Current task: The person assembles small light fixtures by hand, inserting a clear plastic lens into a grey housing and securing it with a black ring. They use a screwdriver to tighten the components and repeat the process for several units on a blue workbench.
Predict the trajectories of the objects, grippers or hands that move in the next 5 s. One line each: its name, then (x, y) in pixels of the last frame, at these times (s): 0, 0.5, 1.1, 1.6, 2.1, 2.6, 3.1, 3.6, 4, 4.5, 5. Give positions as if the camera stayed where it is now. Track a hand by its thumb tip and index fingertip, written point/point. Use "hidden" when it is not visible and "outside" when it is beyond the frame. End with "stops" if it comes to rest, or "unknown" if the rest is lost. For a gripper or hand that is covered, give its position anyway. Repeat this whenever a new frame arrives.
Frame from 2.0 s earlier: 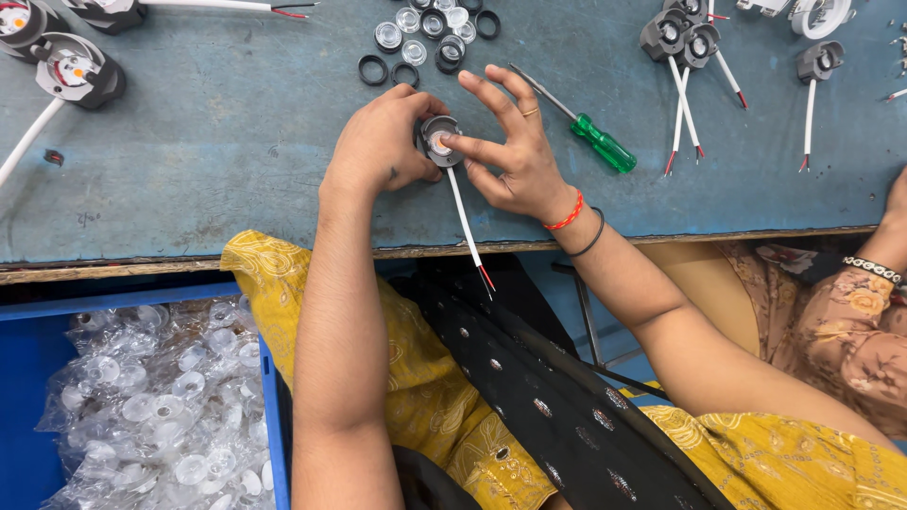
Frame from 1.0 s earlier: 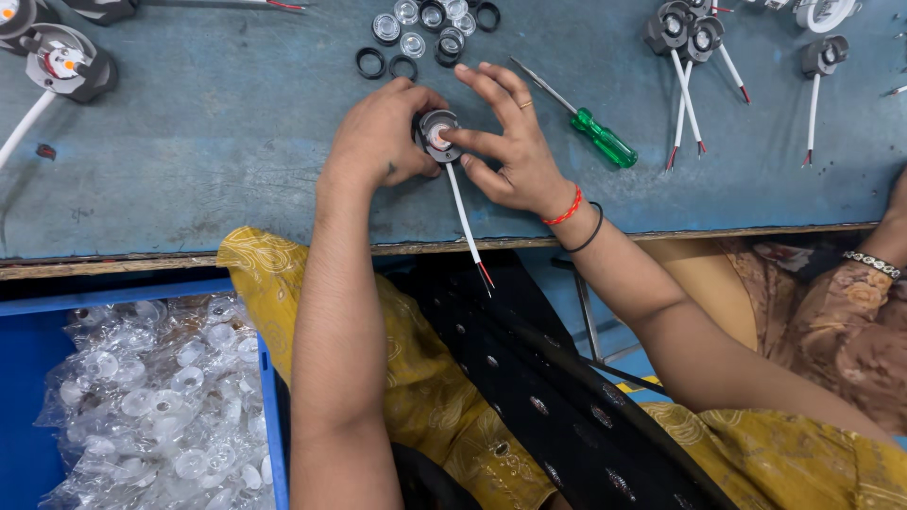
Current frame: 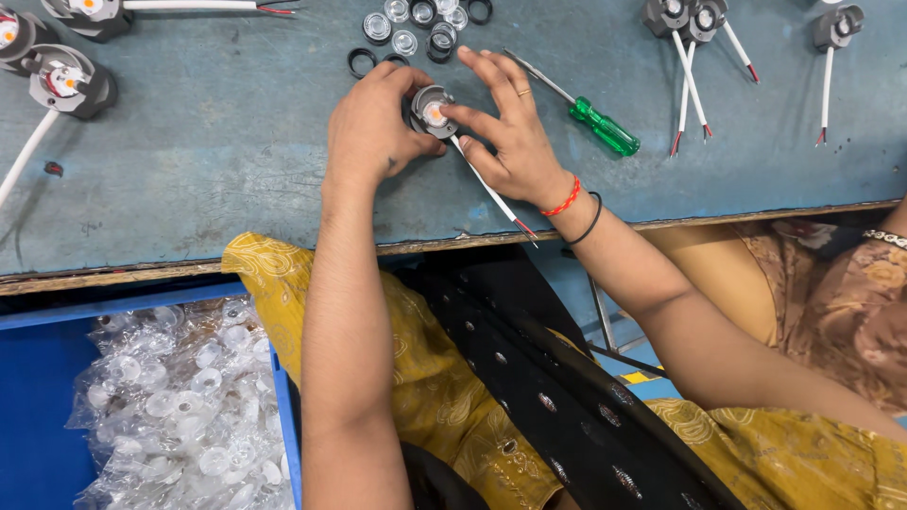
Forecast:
black plastic ring: (438, 50) (438, 50) (457, 52) (508, 128) (512, 125) (446, 109) stops
right hand: (467, 142)/(445, 113) (466, 139)/(440, 111) (464, 74)/(463, 59) (532, 128)/(526, 106) (517, 143)/(509, 113) (458, 127)/(442, 96) (454, 129)/(440, 106) (463, 123)/(447, 99) (450, 121)/(450, 95) (458, 128)/(449, 102) (455, 120)/(452, 99)

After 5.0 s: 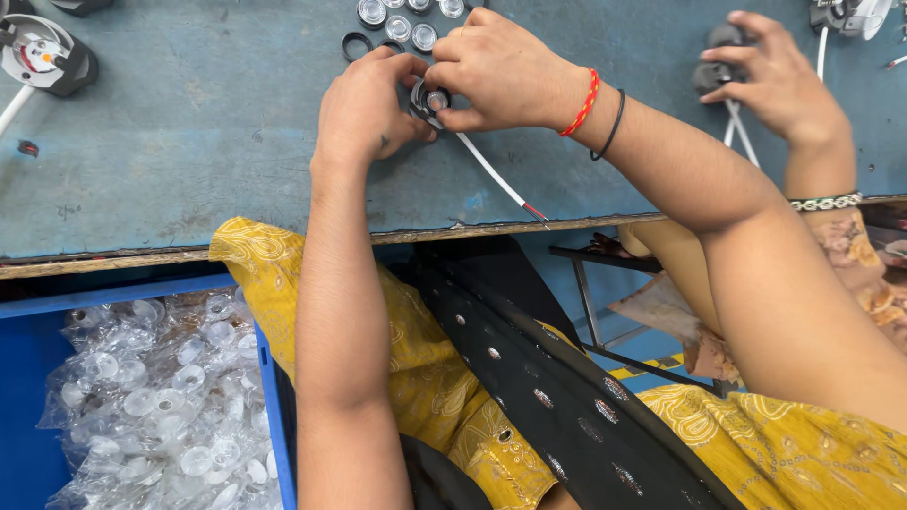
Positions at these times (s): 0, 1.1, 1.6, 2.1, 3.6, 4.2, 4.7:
right hand: (446, 110)/(443, 87) (455, 109)/(431, 95) (447, 116)/(436, 84) (439, 108)/(427, 82) (444, 113)/(428, 101) (439, 112)/(433, 85) (435, 114)/(445, 80)

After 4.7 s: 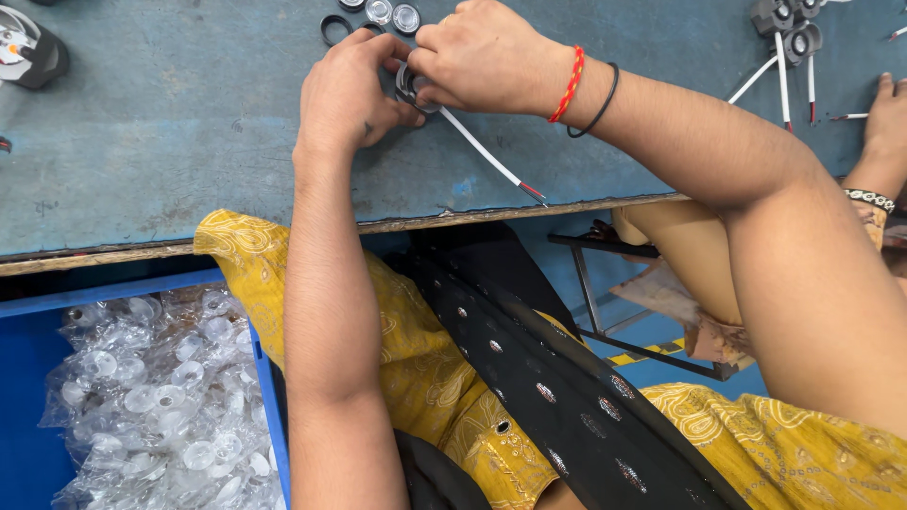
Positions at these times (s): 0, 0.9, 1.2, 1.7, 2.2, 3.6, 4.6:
grey light housing with white cable: (417, 86) (415, 86) (418, 86) (419, 89) (424, 92) (419, 85) (333, 45)
black plastic ring: (419, 85) (418, 84) (421, 85) (422, 87) (427, 89) (421, 81) (335, 45)
green-handled screwdriver: (594, 122) (594, 122) (594, 122) (594, 122) hidden hidden (547, 77)
clear plastic lens: (421, 84) (418, 84) (423, 86) (423, 89) (429, 91) hidden (335, 45)
left hand: (415, 126)/(403, 63) (413, 125)/(400, 63) (414, 126)/(402, 63) (414, 127)/(403, 67) (422, 130)/(412, 64) (426, 127)/(410, 62) outside
right hand: (427, 101)/(437, 66) (428, 99)/(423, 68) (429, 103)/(426, 71) (435, 102)/(417, 78) (440, 103)/(431, 81) (424, 88)/(430, 70) (509, 96)/(496, 74)

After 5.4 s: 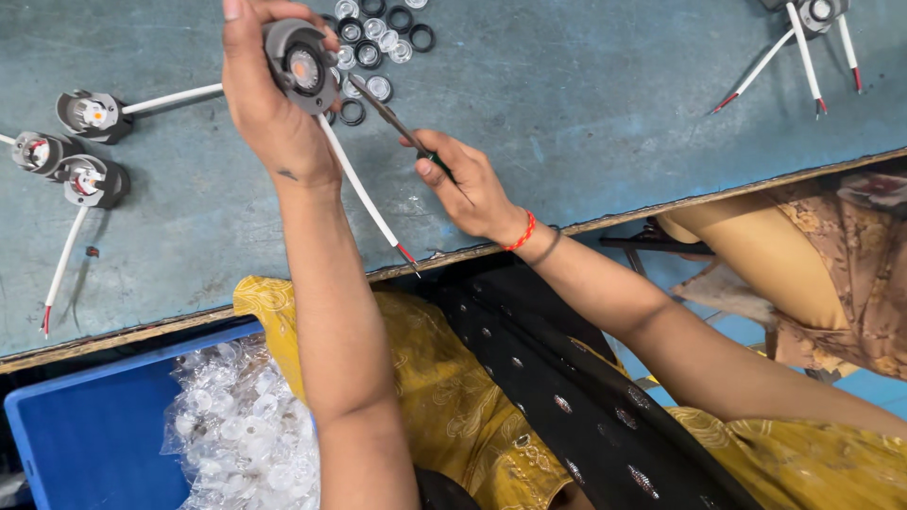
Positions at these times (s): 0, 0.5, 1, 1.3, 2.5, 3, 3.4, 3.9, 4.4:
grey light housing with white cable: (302, 67) (311, 66) (352, 66) (357, 67) (357, 74) (280, 86) (305, 74) (324, 79) (333, 75)
black plastic ring: (303, 67) (312, 67) hidden hidden hidden (280, 86) (306, 75) (327, 79) (337, 79)
green-handled screwdriver: (422, 150) (418, 154) (415, 141) (415, 140) (410, 139) (473, 123) (426, 169) (412, 179) (411, 164)
clear plastic lens: (303, 67) (312, 67) hidden hidden hidden (280, 86) (306, 75) (327, 79) (326, 80)
left hand: (220, 13)/(301, 21) (237, 17)/(314, 29) (297, 5)/(340, 26) (312, 7)/(348, 27) (304, 25)/(342, 43) (217, 48)/(299, 60) (268, 43)/(303, 42) (275, 38)/(315, 46) (296, 38)/(327, 44)
right hand: (417, 164)/(406, 139) (414, 161)/(395, 147) (421, 143)/(408, 165) (421, 141)/(414, 167) (417, 141)/(414, 165) (477, 121)/(461, 141) (430, 167)/(418, 177) (413, 176)/(401, 200) (417, 162)/(410, 191)

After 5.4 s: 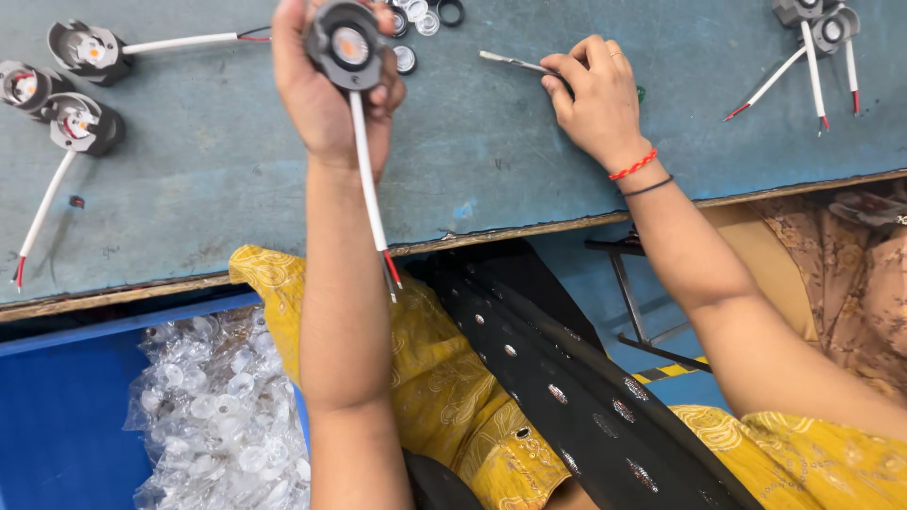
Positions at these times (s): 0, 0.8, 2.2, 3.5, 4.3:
grey light housing with white cable: (347, 45) (403, 67) (407, 49) outside outside
grey light housing with white cable: (88, 51) (88, 51) (88, 51) (88, 51) (77, 29)
black plastic ring: (349, 45) (410, 68) hidden outside outside
clear plastic lens: (349, 45) hidden hidden outside outside
left hand: (286, 2)/(355, 14) (365, 17)/(419, 41) (370, 18)/(406, 30) outside (160, 32)/(123, 32)
right hand: (539, 80)/(542, 67) (413, 93)/(417, 47) (417, 79)/(415, 42) (425, 104)/(428, 101) (424, 54)/(424, 40)

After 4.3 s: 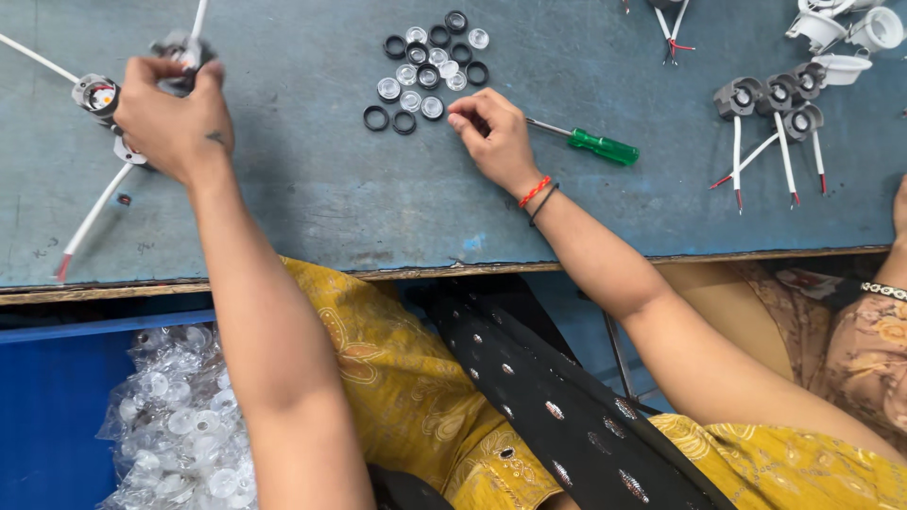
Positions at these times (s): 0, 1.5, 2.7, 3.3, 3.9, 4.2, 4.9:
grey light housing with white cable: (181, 62) (456, 172) stops
clear plastic lens: (432, 108) (480, 145) (496, 161) (492, 166) (486, 164) (489, 152) (458, 176)
left hand: (229, 74)/(198, 69) (422, 190)/(455, 148) (446, 218)/(456, 165) (445, 215)/(460, 164) (452, 210)/(464, 158) stops
right hand: (450, 119)/(451, 109) (485, 136)/(486, 118) (500, 179)/(503, 162) (504, 175)/(504, 158) (497, 173)/(496, 154) (498, 170)/(496, 148) (488, 175)/(472, 166)

